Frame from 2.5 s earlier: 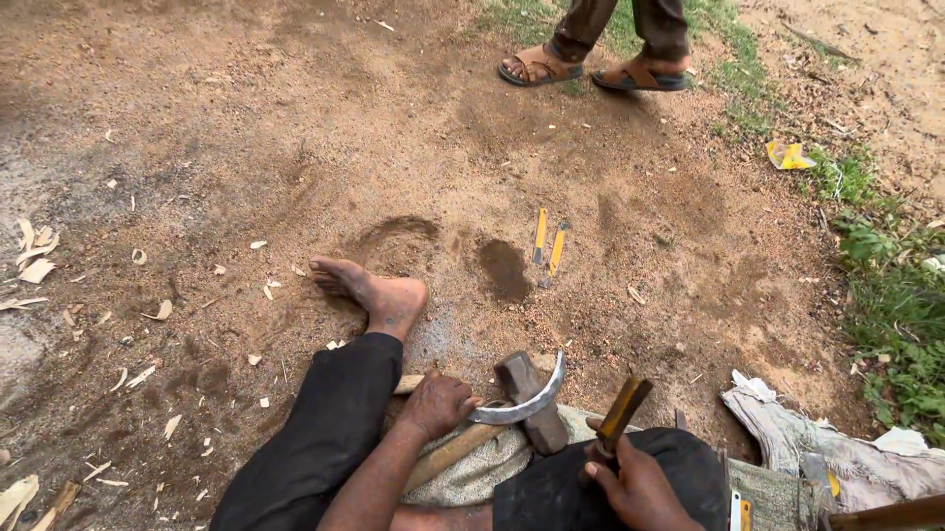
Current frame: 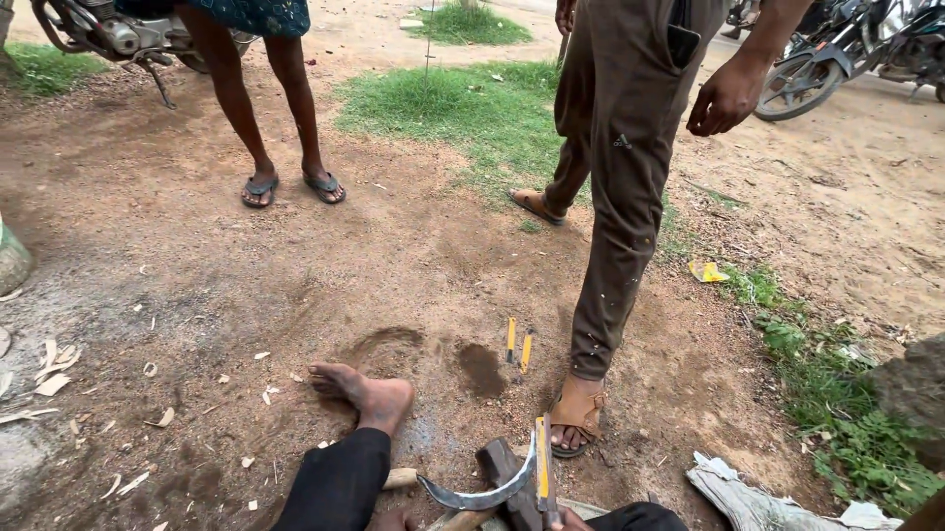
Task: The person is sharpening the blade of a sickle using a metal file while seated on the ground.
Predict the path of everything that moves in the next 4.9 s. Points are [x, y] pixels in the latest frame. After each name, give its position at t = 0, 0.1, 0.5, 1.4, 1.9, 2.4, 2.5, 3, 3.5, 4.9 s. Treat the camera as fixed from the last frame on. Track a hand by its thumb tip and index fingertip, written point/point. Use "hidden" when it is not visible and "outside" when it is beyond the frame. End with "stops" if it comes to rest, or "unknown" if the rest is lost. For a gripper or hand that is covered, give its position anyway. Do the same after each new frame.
metal file with yellow strip: [543, 465] [550, 459] [643, 376] [496, 530] outside outside outside [483, 524] [462, 525] outside
curved steel sickle: hidden [488, 498] [480, 492] outside outside outside outside outside outside outside
right hand: [573, 499]/[557, 479] [571, 503]/[555, 483] [614, 437]/[613, 410] outside outside outside outside outside/[507, 528] outside outside

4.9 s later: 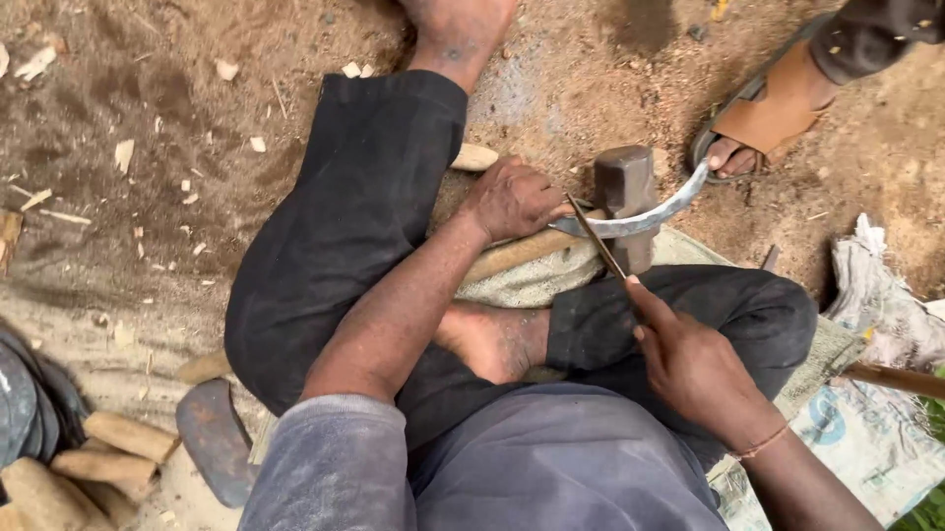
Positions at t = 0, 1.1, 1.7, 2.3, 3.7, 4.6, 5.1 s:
metal file with yellow strip: [601, 248] [776, 148] [719, 180] [666, 210] [598, 254] [617, 206] [584, 238]
curved steel sickle: [623, 227] [612, 232] [617, 237] [608, 234] [617, 232] [586, 222] [598, 228]
right hand: [628, 316]/[622, 266] [813, 204]/[819, 166] outside [695, 288]/[710, 236] [627, 315]/[630, 264] [647, 304]/[658, 241] [621, 307]/[619, 256]

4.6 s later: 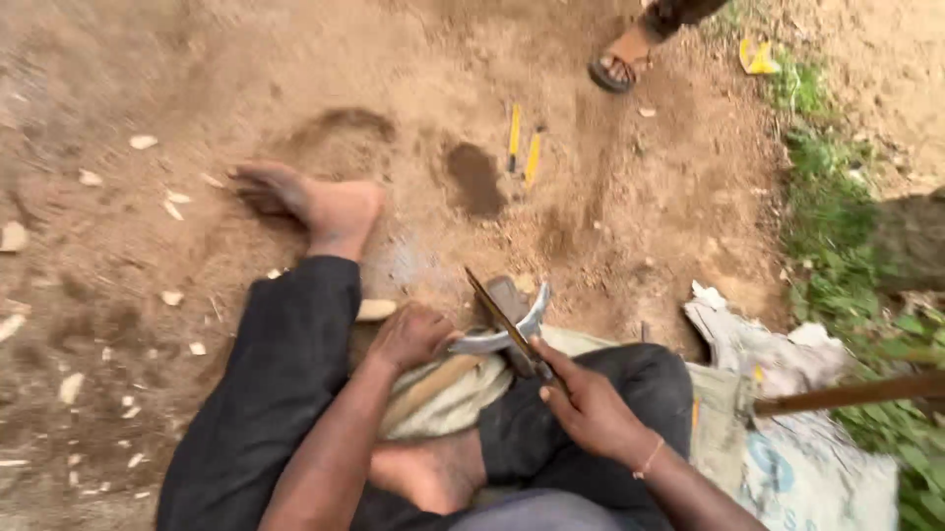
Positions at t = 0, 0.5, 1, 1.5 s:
metal file with yellow strip: [505, 322] [490, 353] [497, 362] [489, 361]
curved steel sickle: [496, 341] [506, 344] [517, 345] [516, 347]
right hand: [551, 396]/[544, 342] [535, 405]/[522, 362] [533, 417]/[517, 372] [519, 409]/[505, 363]

